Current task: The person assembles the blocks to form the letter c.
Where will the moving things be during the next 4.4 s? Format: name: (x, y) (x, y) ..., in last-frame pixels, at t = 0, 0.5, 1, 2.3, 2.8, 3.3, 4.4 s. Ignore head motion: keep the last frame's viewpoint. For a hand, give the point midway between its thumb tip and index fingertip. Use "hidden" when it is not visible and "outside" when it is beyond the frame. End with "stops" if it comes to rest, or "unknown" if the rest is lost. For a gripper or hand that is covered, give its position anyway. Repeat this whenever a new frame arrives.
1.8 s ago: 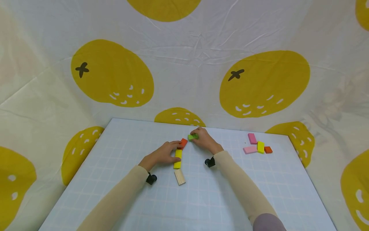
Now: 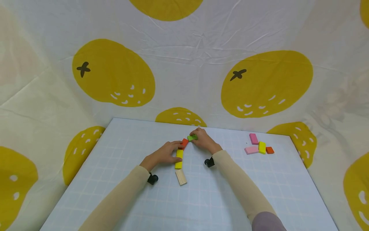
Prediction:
right hand: (190, 139) (190, 139) (190, 139) (227, 136) (245, 137) (254, 137) (252, 140)

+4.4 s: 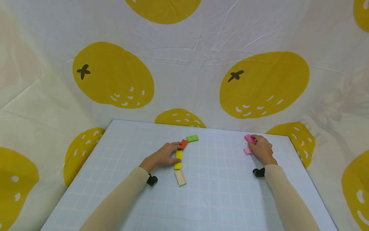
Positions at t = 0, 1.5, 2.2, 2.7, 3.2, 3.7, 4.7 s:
dark pink block: (251, 139) (243, 150) (224, 167) (214, 175) (207, 181) (200, 186) (193, 189)
right hand: (251, 140) (243, 150) (223, 168) (213, 178) (206, 184) (198, 189) (190, 193)

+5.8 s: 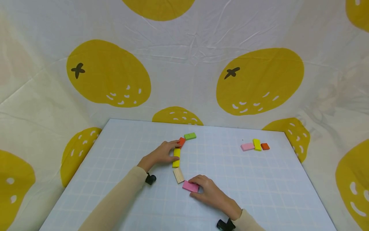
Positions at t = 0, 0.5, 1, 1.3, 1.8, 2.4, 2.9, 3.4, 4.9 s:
right hand: (188, 191) (188, 191) (193, 189) (199, 186) (208, 180) (223, 165) (233, 158) (244, 152) (246, 149)

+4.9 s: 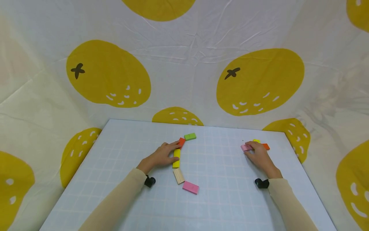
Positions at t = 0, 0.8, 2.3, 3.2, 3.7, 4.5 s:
light pink block: (247, 147) (247, 147) (244, 146) (226, 140) (216, 136) (206, 135)
left hand: (180, 154) (180, 154) (176, 162) stops
right hand: (246, 149) (245, 148) (243, 147) (226, 141) (216, 137) (204, 136)

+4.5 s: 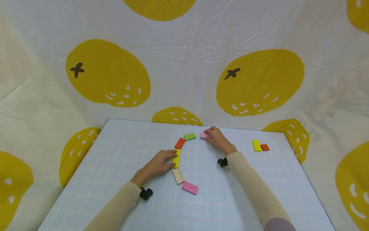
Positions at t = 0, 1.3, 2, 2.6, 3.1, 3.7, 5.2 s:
right hand: (204, 136) (200, 136) (199, 136) (200, 135) (207, 136) (228, 136) (256, 143)

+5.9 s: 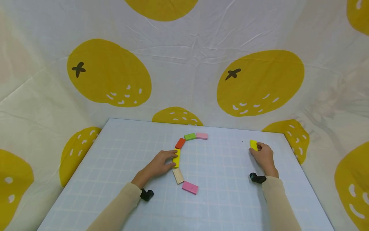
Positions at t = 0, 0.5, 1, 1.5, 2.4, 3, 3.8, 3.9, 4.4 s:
yellow block: (254, 146) (252, 147) (247, 150) (237, 156) (223, 169) (217, 178) (209, 189) stops
right hand: (256, 148) (255, 149) (249, 151) (238, 158) (224, 172) (217, 181) (210, 192) stops

